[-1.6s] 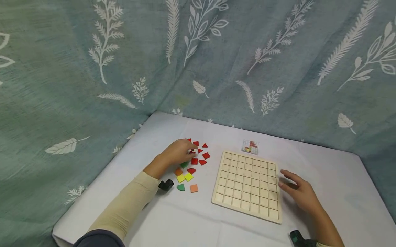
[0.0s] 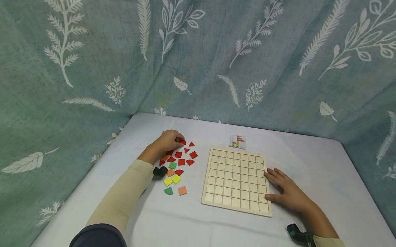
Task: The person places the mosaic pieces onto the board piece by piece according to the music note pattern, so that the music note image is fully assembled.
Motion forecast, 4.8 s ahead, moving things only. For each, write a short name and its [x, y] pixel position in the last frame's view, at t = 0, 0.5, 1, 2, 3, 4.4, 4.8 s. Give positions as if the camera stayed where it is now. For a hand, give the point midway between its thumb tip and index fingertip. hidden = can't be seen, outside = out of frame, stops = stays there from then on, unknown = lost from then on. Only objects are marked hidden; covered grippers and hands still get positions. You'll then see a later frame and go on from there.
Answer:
red square tile: [183, 142] [192, 142] [210, 145] [232, 153] [239, 155] stops
left hand: [177, 142] [186, 143] [204, 146] [225, 153] [232, 155] [227, 154] [218, 151]

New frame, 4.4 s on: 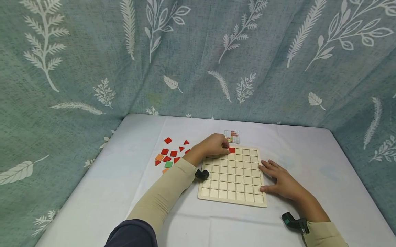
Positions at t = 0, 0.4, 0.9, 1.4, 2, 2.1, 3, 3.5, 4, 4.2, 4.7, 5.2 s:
red triangle tile: [186, 142] [186, 142] [186, 142] [186, 142] [187, 142] [187, 141] [204, 139] [217, 141] [228, 143] [232, 144] [238, 149] [238, 151]
left hand: [221, 150] [212, 147] [191, 141] [180, 142] [180, 143] [180, 142] [197, 141] [211, 143] [221, 145] [225, 146] [232, 151] [232, 153]

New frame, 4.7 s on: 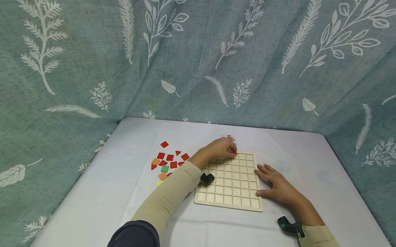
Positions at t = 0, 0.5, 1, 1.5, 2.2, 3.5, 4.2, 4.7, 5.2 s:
left hand: [229, 155] [228, 156] [228, 157] [227, 157] [221, 151] [227, 155] [223, 156] [225, 155] [211, 149]

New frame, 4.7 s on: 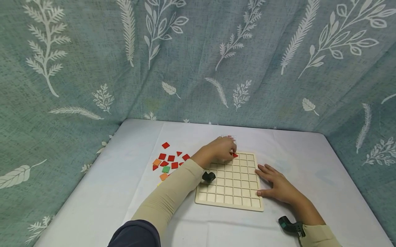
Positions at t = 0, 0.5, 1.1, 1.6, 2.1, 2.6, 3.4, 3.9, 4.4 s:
red square tile: [186, 157] [186, 157] [186, 157] [186, 157] [187, 155] [197, 153] [219, 157] [226, 160] [229, 160]
left hand: [226, 155] [212, 149] [181, 148] [179, 157] [181, 157] [192, 154] [213, 159] [221, 161] [222, 163]

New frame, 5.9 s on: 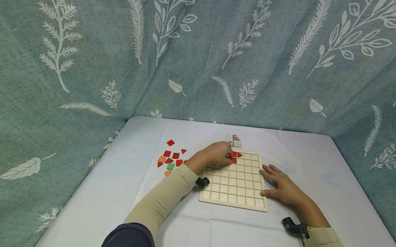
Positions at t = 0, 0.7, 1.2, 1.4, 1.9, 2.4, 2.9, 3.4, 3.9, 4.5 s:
red square tile: [170, 143] [170, 143] [170, 143] [170, 143] [170, 142] [171, 142] [175, 142] [189, 145] [204, 145] [224, 150]
left hand: [224, 160] [210, 158] [189, 149] [183, 147] [172, 144] [165, 143] [169, 142] [183, 145] [199, 146] [218, 151]

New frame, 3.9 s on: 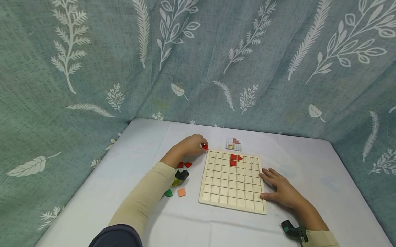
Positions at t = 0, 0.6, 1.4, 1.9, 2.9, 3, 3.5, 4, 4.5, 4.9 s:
red square tile: [205, 148] [224, 152] [238, 159] [242, 163] stops
left hand: [200, 149] [218, 154] [231, 160] [234, 163] [236, 165] [236, 165] [236, 165] [229, 164] [209, 158] [193, 154]

